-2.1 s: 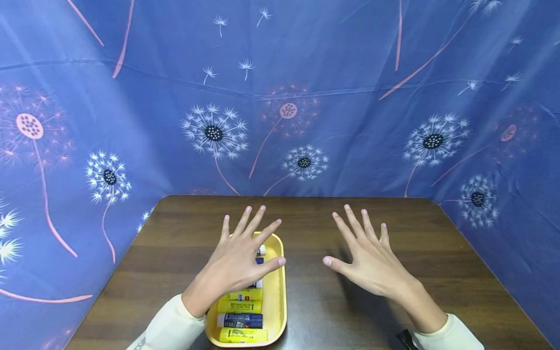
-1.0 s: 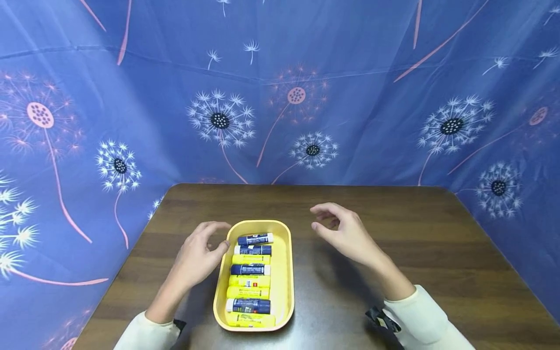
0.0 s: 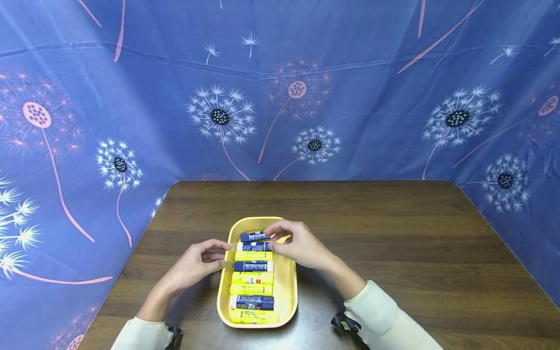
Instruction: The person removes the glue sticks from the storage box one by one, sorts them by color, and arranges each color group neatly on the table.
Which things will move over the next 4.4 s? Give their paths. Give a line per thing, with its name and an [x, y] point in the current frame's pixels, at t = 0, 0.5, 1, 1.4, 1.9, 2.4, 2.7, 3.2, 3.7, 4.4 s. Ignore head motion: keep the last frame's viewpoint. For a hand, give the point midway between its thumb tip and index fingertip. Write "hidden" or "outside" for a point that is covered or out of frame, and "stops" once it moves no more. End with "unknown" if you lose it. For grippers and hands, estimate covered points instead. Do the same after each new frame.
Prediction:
blue glue stick: [253, 266] [253, 266] [253, 266] [250, 266] [251, 266] [250, 266] [250, 261] [276, 221] [311, 222] [311, 224]
right hand: [271, 243] [255, 256] [253, 267] [254, 267] [254, 269] [251, 269] [251, 263] [277, 220] [315, 218] [317, 226]

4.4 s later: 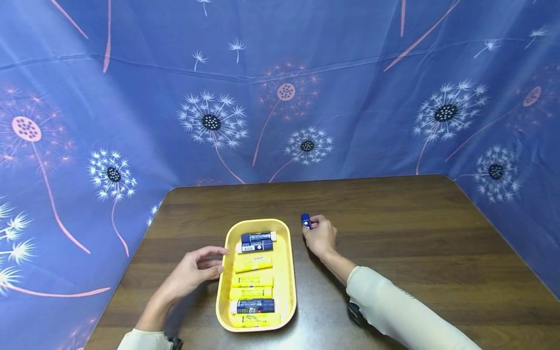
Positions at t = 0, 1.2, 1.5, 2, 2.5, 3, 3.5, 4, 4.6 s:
yellow glue stick: [254, 262] [254, 262] [254, 262] [254, 262] [245, 263] [248, 265] [256, 254] [300, 248] [326, 277]
right hand: [313, 226] [273, 220] [255, 242] [244, 262] [248, 268] [248, 268] [251, 254] [300, 242] [328, 268]

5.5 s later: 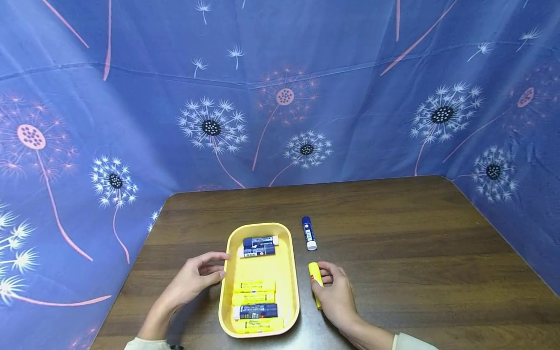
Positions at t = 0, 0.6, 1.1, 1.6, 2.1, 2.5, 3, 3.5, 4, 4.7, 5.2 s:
blue glue stick: [257, 251] [257, 251] [257, 251] [257, 251] [257, 251] [257, 251] [249, 253] [249, 260] [251, 250] [292, 210] [323, 208]
right hand: [320, 275] [319, 276] [327, 260] [300, 221] [264, 232] [255, 243] [251, 254] [252, 262] [251, 253] [293, 207] [326, 203]

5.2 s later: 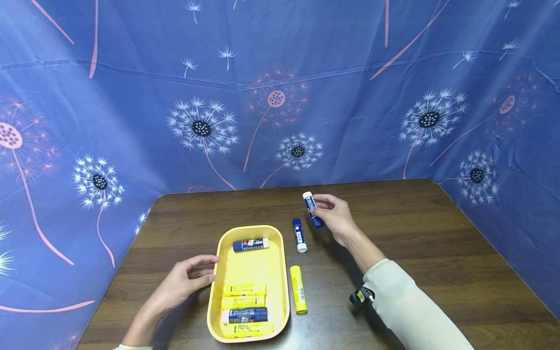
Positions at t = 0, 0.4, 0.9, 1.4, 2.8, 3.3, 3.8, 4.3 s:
blue glue stick: [313, 210] [320, 223] [319, 228] [319, 227] [310, 233] stops
right hand: [317, 204] [325, 217] [325, 227] [325, 228] [252, 239] [252, 247] [251, 252] [248, 254]

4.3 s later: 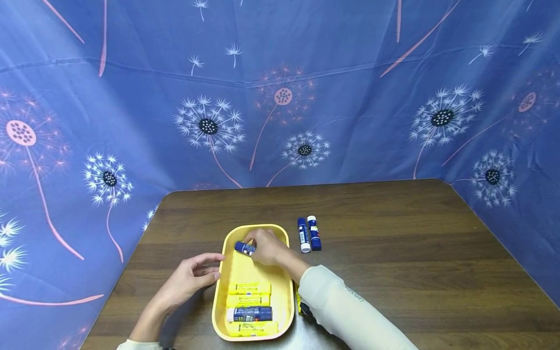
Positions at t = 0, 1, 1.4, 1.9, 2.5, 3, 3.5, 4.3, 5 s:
blue glue stick: [248, 250] [268, 217] [298, 212] [328, 221] [333, 232] [332, 231] [321, 232] stops
right hand: [253, 253] [270, 216] [301, 208] [333, 218] [339, 230] [339, 230] [342, 222] [274, 239] [244, 281]

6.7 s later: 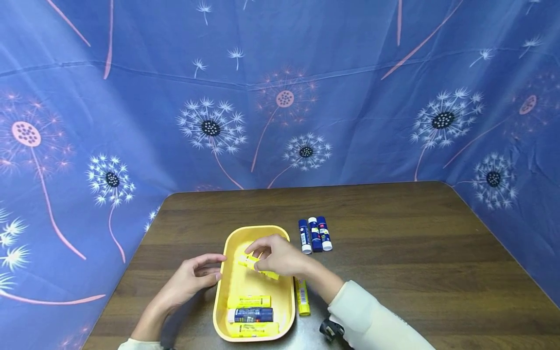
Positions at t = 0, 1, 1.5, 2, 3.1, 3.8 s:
yellow glue stick: [259, 267] [320, 261] [328, 281] [324, 286] [316, 291] [316, 291]
right hand: [254, 265] [324, 251] [333, 271] [330, 276] [327, 270] [286, 260]

